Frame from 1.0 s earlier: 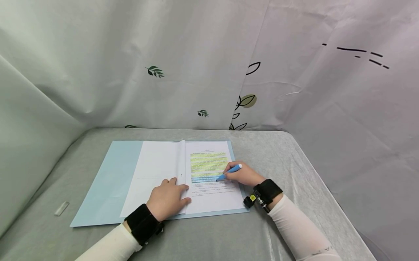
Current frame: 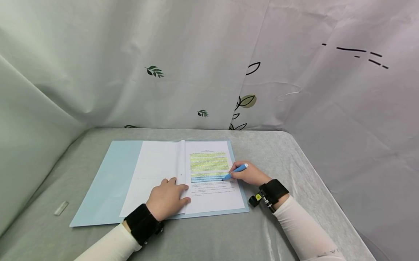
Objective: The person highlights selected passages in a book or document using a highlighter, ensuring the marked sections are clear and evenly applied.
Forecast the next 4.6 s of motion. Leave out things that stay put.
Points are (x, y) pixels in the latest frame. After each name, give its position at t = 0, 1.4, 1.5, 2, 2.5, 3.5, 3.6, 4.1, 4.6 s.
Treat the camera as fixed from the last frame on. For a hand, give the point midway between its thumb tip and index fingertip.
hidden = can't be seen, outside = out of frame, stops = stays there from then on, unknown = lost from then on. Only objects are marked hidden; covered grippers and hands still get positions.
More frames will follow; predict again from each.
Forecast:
blue highlighter: (235, 172) (237, 170) (236, 170) (231, 170) (225, 171) (217, 174) stops
left hand: (184, 197) (184, 198) (184, 198) (181, 193) (176, 193) (77, 193) (61, 197) (38, 219) (49, 221)
right hand: (228, 177) (230, 174) (229, 174) (223, 174) (217, 174) (208, 178) stops

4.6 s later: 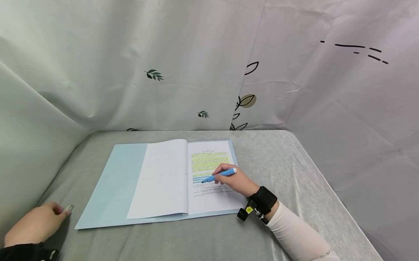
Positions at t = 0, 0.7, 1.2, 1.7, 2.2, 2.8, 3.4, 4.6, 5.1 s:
blue highlighter: (219, 175) (221, 174) (222, 173) (221, 173) (218, 173) (219, 171) (216, 176) (211, 178) (211, 179)
clear highlighter cap: (68, 210) (66, 202) (93, 182) (143, 173) (178, 172) (190, 173) (194, 178) (191, 179) (191, 180)
left hand: (56, 223) (55, 211) (86, 184) (137, 175) (173, 176) (186, 177) (190, 183) stops

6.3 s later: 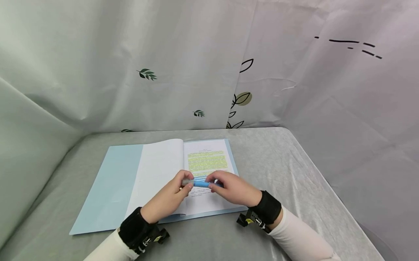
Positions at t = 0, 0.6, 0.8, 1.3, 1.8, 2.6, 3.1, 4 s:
blue highlighter: (206, 185) (221, 177) (232, 173) (248, 166) (249, 172) stops
clear highlighter cap: (188, 183) (210, 174) (222, 169) (242, 161) stops
left hand: (190, 184) (170, 187) (160, 189) (140, 191) (137, 192) (124, 193) (96, 203) (81, 199)
right hand: (204, 188) (223, 182) (234, 178) (250, 172) (250, 172) (248, 171) (235, 179) (227, 199)

